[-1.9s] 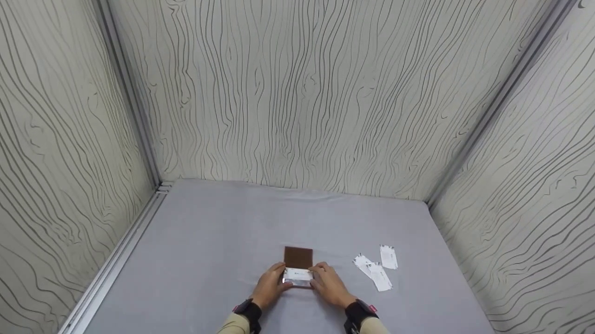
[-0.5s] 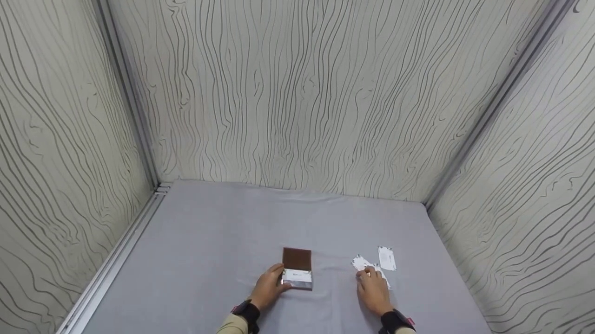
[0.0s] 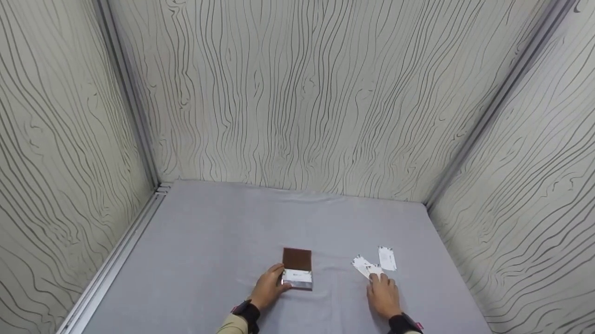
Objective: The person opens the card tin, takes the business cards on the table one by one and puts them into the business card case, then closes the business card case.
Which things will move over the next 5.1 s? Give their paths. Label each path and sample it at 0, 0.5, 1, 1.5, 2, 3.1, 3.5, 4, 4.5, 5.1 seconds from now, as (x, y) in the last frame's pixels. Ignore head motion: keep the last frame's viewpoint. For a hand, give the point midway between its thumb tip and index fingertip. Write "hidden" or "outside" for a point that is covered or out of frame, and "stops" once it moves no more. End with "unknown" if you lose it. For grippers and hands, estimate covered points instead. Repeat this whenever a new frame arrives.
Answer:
white business card with dark corner marks: (377, 272) (375, 275) (375, 277) (378, 278) (378, 278) (364, 276) (353, 275) (343, 272) (334, 270) (323, 268)
right hand: (376, 289) (382, 289) (384, 288) (388, 291) (388, 288) (377, 282) (368, 281) (360, 278) (351, 275) (339, 272)

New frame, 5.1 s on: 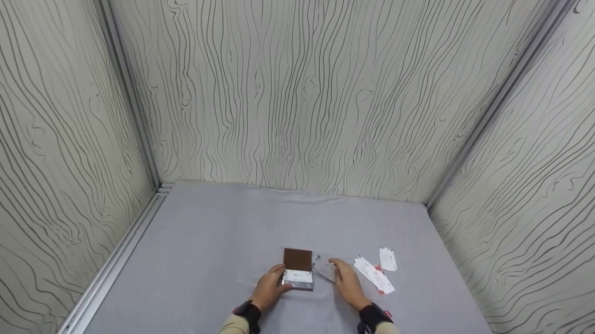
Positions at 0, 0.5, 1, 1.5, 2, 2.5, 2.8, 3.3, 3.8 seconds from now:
white business card with dark corner marks: (324, 268) (313, 266) (305, 268) (301, 270) (297, 274) stops
right hand: (340, 272) (328, 270) (322, 273) (317, 273) (313, 277) (311, 280) stops

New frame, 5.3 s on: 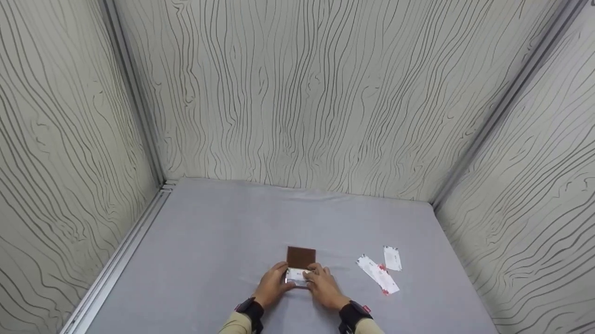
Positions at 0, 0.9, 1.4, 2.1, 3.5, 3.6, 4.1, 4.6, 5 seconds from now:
white business card with red corners: (387, 280) (387, 280) (389, 277) (382, 275) (388, 276) (386, 276) (373, 274) (356, 272) (343, 270)
right hand: (313, 286) (351, 288) (374, 288) (387, 290) (398, 287) (396, 286) (386, 283) (371, 278) (359, 275)

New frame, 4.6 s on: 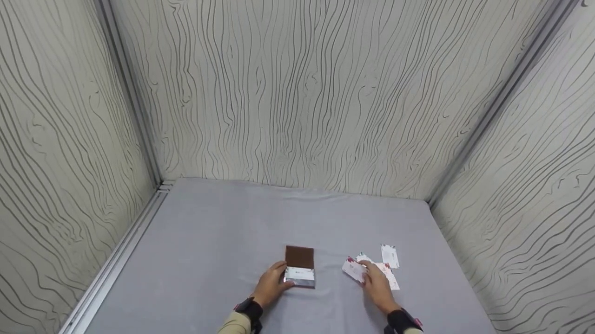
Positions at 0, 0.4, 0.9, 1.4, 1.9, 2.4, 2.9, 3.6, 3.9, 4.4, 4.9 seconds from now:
white business card with red corners: (354, 270) (342, 268) (332, 267) (321, 269) (310, 269) (300, 271) stops
right hand: (369, 276) (358, 273) (347, 272) (337, 272) (326, 271) (317, 272) (313, 274) (311, 280) stops

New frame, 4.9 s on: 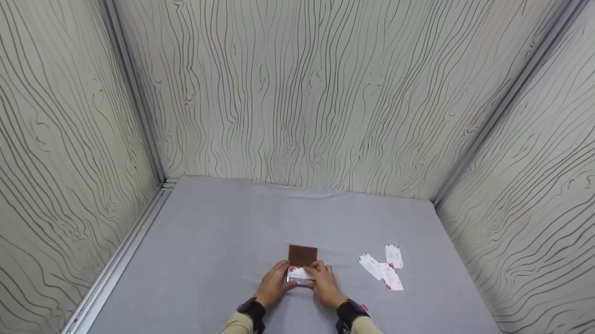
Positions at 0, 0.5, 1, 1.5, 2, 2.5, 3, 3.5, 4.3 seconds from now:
white business card with red corners: (391, 276) (391, 276) (391, 276) (391, 276) (388, 270) (389, 276) (390, 277) (385, 276) (372, 274)
right hand: (314, 282) (314, 282) (338, 278) (374, 282) (386, 287) (398, 289) (400, 290) (397, 288) (390, 280)

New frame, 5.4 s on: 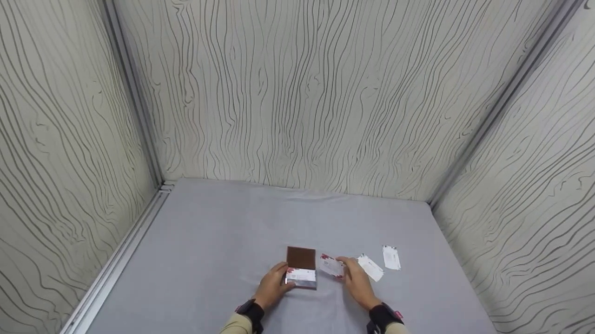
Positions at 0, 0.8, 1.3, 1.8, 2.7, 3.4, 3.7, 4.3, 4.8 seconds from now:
white business card with red corners: (332, 266) (308, 269) (301, 268) (300, 270) (300, 272) stops
right hand: (348, 271) (323, 272) (318, 271) (315, 272) (316, 278) (315, 280) (315, 281) (316, 284) (316, 285)

